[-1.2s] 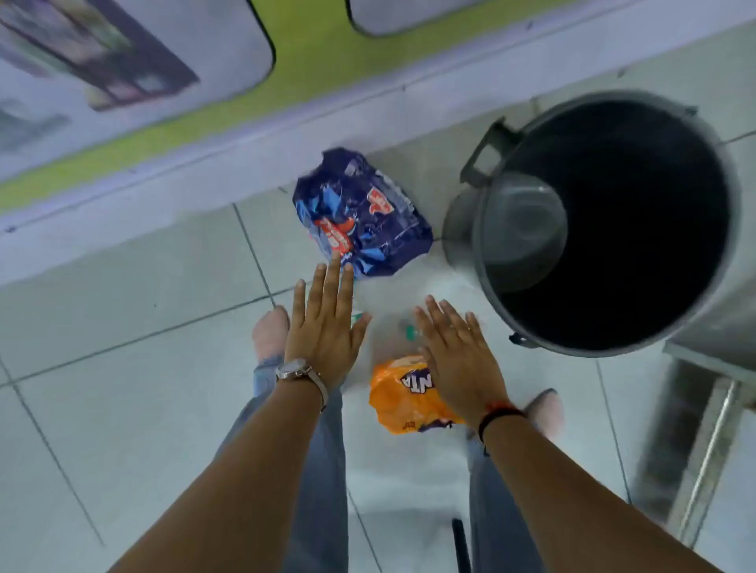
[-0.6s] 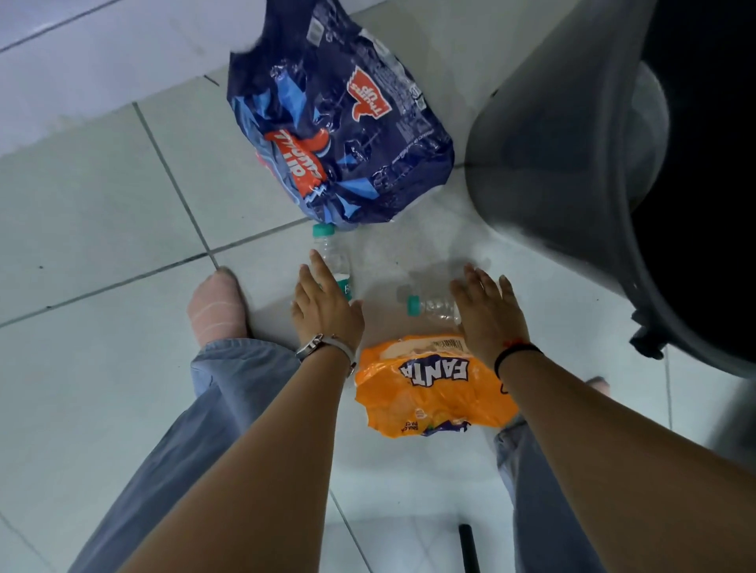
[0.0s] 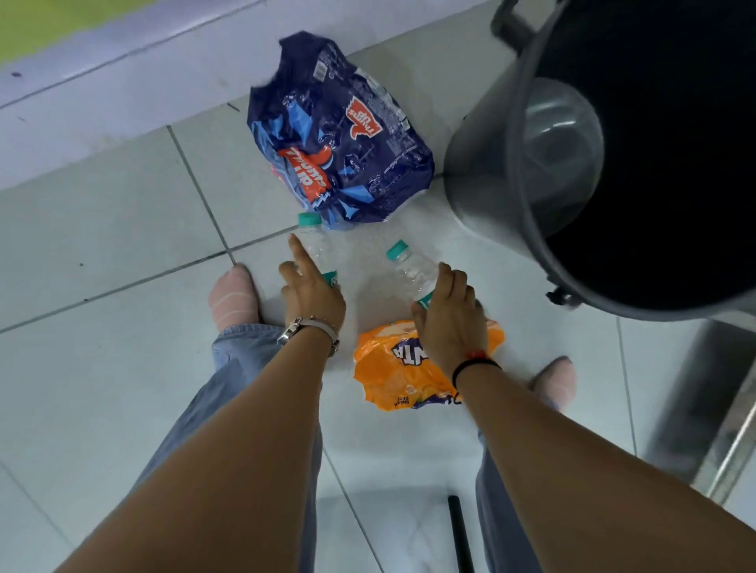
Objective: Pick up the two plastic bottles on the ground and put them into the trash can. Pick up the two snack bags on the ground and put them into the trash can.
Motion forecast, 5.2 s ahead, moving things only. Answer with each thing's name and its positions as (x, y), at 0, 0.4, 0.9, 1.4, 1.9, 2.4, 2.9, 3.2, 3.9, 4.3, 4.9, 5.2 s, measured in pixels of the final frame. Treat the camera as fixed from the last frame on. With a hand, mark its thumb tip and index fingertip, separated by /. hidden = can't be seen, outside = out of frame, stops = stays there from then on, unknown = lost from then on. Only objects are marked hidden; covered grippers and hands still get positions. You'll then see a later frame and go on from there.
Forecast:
clear plastic bottle with teal cap: (319, 260) (303, 197) (560, 5) (577, 164) stops
clear plastic bottle with teal cap: (421, 279) (439, 217) (671, 152) (518, 185) stops
orange Fanta bag: (416, 364) (416, 364) (416, 364) (416, 364) (416, 364) (416, 364) (429, 343) (434, 290) (382, 286) (335, 115) (353, 146) (356, 140)
dark blue Thums Up bag: (339, 136) (339, 136) (339, 136) (339, 136) (339, 136) (339, 136) (339, 136) (339, 136) (339, 136) (339, 136) (339, 136) (348, 83)
left hand: (333, 281)/(289, 232) (325, 229)/(243, 135) (700, 5)/outside (698, 94)/outside (574, 189)/(534, 84) (448, 348)/(416, 288) (421, 397)/(415, 332) (397, 339)/(418, 294) (321, 316)/(349, 286) (255, 145)/(295, 118) (287, 171)/(334, 126) (306, 164)/(344, 131)
right hand: (414, 301)/(445, 263) (418, 241)/(491, 165) (733, 145)/outside outside (725, 300)/outside (477, 414)/(489, 362) (453, 378)/(457, 335) (441, 345)/(450, 306) (374, 367)/(379, 330) (333, 211)/(340, 178) (349, 206)/(352, 178) (357, 198)/(354, 172)

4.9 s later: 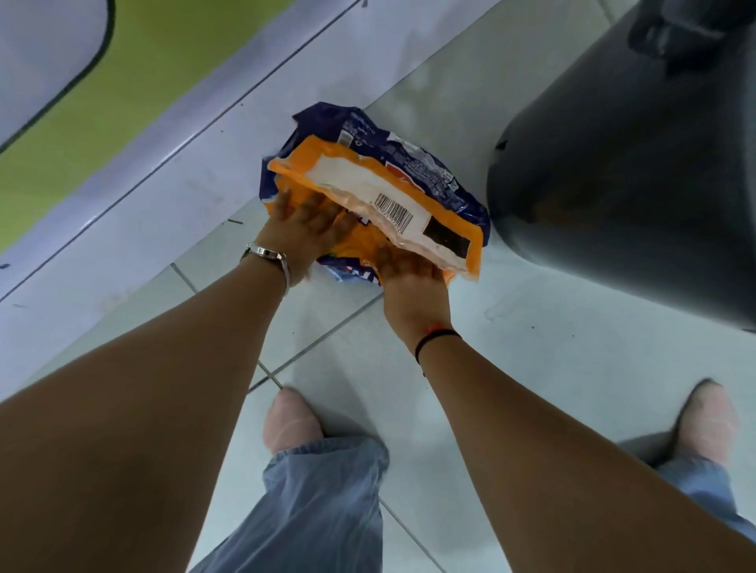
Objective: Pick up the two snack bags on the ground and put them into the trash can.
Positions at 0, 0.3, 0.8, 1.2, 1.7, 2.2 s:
orange Fanta bag: (373, 215) (383, 216) (239, 16) hidden outside outside
dark blue Thums Up bag: (384, 171) (366, 164) (173, 129) hidden outside (748, 40)
left hand: (312, 270)/(352, 205) (337, 263)/(370, 213) (33, 291)/(143, 46) unknown
right hand: (393, 286)/(387, 254) (409, 284)/(395, 254) (397, 373)/(333, 268) unknown

